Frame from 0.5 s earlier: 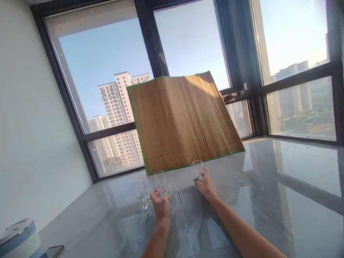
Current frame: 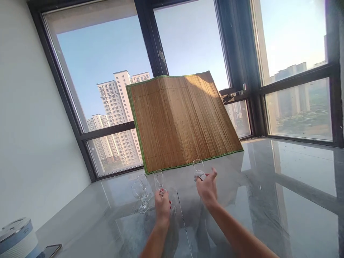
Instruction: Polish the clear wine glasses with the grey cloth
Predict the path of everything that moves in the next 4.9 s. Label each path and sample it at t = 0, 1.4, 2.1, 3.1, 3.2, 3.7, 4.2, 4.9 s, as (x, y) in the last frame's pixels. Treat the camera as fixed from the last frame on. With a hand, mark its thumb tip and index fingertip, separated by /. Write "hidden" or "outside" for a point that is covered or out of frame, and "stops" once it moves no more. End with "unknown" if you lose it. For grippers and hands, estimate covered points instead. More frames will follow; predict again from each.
grey cloth: (200, 176) (182, 191) (184, 187) (184, 188) (186, 186) (190, 187) (184, 192) (176, 192)
clear wine glass: (159, 184) (173, 192) (170, 188) (182, 180) (185, 178) (187, 174) stops
clear wine glass: (159, 181) (159, 181) (159, 181) (159, 181) (159, 181) (158, 183) (160, 186) (169, 188)
left hand: (167, 191)/(166, 190) (168, 198)/(173, 188) (174, 194)/(172, 186) (159, 189)/(158, 189) (162, 188)/(156, 185) (166, 188)/(160, 183) (167, 188)/(162, 184) (165, 192)/(166, 184)
right hand: (199, 176)/(212, 166) (183, 193)/(180, 177) (182, 186)/(185, 175) (182, 190)/(184, 176) (185, 187)/(187, 174) (190, 186)/(194, 174) (188, 194)/(186, 181) (180, 195)/(174, 178)

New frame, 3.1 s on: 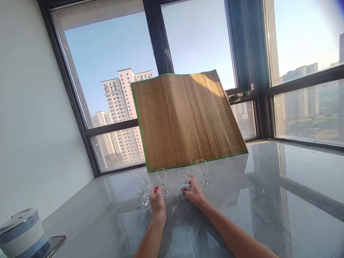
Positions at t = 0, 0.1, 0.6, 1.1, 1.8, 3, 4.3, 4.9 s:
grey cloth: (187, 188) (189, 186) (193, 187) (187, 192) (180, 191) (206, 165) (209, 165) (178, 192)
clear wine glass: (185, 179) (188, 178) (190, 174) stops
clear wine glass: (162, 181) (162, 181) (161, 182) (163, 184) (172, 187) hidden hidden (208, 181)
left hand: (161, 187)/(161, 187) (165, 186)/(159, 183) (168, 186)/(163, 181) (169, 186)/(165, 182) (167, 190)/(169, 183) unknown
right hand: (185, 190)/(187, 176) (188, 187)/(191, 174) (193, 186)/(197, 174) (191, 194)/(189, 181) (183, 195)/(178, 177) (203, 164)/(215, 155) (207, 164)/(219, 155) (182, 195)/(176, 178)

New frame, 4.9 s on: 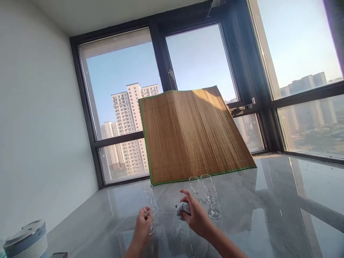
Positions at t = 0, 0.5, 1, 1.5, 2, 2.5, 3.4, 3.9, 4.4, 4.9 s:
grey cloth: (183, 209) (180, 211) (188, 205) (183, 208) (195, 213) (207, 217) (213, 219) (203, 231) stops
clear wine glass: (147, 213) (172, 215) (174, 205) (177, 211) (173, 213) (173, 216) (200, 199) stops
clear wine glass: (150, 199) (150, 199) (150, 199) (150, 199) (150, 199) (150, 199) (150, 199) (150, 195) (160, 197) (178, 205)
left hand: (154, 213)/(152, 210) (166, 219)/(175, 213) (167, 211)/(168, 200) (173, 217)/(175, 206) (173, 217)/(173, 218) (179, 218)/(177, 218) (149, 202)/(142, 200) (155, 201)/(149, 198) (163, 201)/(163, 200) (175, 208)/(177, 208)
right hand: (187, 213)/(180, 193) (184, 214)/(177, 195) (185, 205)/(185, 189) (186, 209)/(184, 192) (194, 211)/(192, 196) (212, 217)/(205, 206) (217, 219)/(212, 211) (209, 236)/(199, 221) (208, 231)/(199, 214) (209, 236)/(198, 216)

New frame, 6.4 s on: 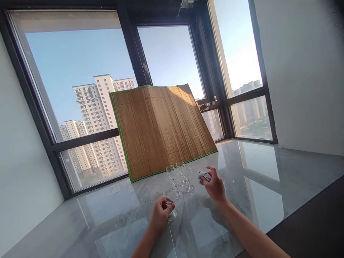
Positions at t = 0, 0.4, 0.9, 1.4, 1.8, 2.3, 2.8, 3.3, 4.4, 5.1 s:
grey cloth: (204, 177) (202, 182) (203, 181) (203, 181) (204, 183) (203, 182) (203, 181) (203, 182) (189, 195) (157, 207)
clear wine glass: (188, 179) (188, 179) (188, 179) (188, 179) (188, 179) (188, 179) (188, 179) (188, 179) (186, 181) (152, 191)
clear wine glass: (175, 184) (175, 184) (175, 184) (175, 184) (175, 184) (175, 184) (175, 184) (163, 192) (137, 199) (136, 201)
clear wine glass: (169, 204) (174, 202) (181, 197) (181, 196) (159, 193) (137, 192) stops
left hand: (175, 204)/(173, 204) (179, 201)/(177, 200) (178, 203)/(178, 207) (187, 225)/(187, 202) (167, 210)/(166, 199) (148, 202)/(143, 199) (185, 211)/(181, 193) (176, 218)/(173, 207) (146, 219)/(146, 211) (146, 219)/(146, 211)
right hand: (203, 176)/(206, 168) (203, 180)/(203, 172) (204, 180)/(204, 172) (204, 180)/(204, 173) (204, 180)/(204, 174) (203, 180)/(204, 174) (204, 180)/(204, 173) (204, 181)/(203, 174) (186, 199)/(184, 190) (154, 213)/(153, 203)

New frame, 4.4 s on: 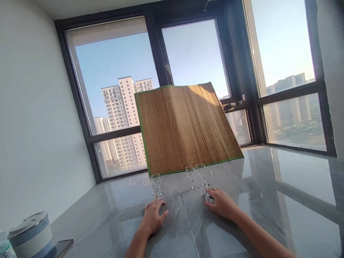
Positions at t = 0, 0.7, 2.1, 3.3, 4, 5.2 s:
grey cloth: (210, 198) (176, 203) (180, 207) (199, 189) hidden (188, 197)
clear wine glass: (202, 176) (202, 176) (202, 176) (199, 175) hidden (177, 198)
clear wine glass: (207, 183) (173, 187) (171, 192) stops
left hand: (165, 212)/(165, 205) (166, 212)/(165, 205) (165, 211)/(165, 205) (166, 215)/(164, 203) (159, 201)/(156, 215) (175, 207)/(174, 214)
right hand: (206, 201)/(204, 192) (173, 208)/(172, 199) (180, 212)/(174, 205) (199, 190)/(197, 185) unknown

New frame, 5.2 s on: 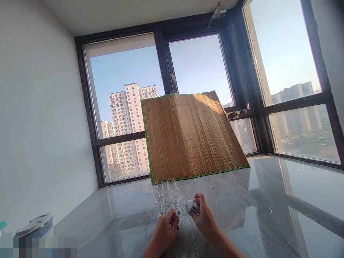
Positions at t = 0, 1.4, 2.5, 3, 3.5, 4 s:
grey cloth: (193, 207) (196, 206) (185, 213) (193, 212) (212, 190) (213, 188)
clear wine glass: (182, 207) (184, 212) (184, 208) (189, 199) (207, 185) (210, 183)
left hand: (179, 217)/(178, 225) (179, 219)/(177, 228) (177, 214)/(176, 197) (176, 213)/(180, 206) (154, 204)/(147, 197) (162, 204)/(155, 199)
right hand: (192, 210)/(194, 199) (199, 212)/(194, 202) (184, 220)/(182, 202) (189, 209)/(189, 195) (210, 193)/(214, 185) (212, 189)/(218, 184)

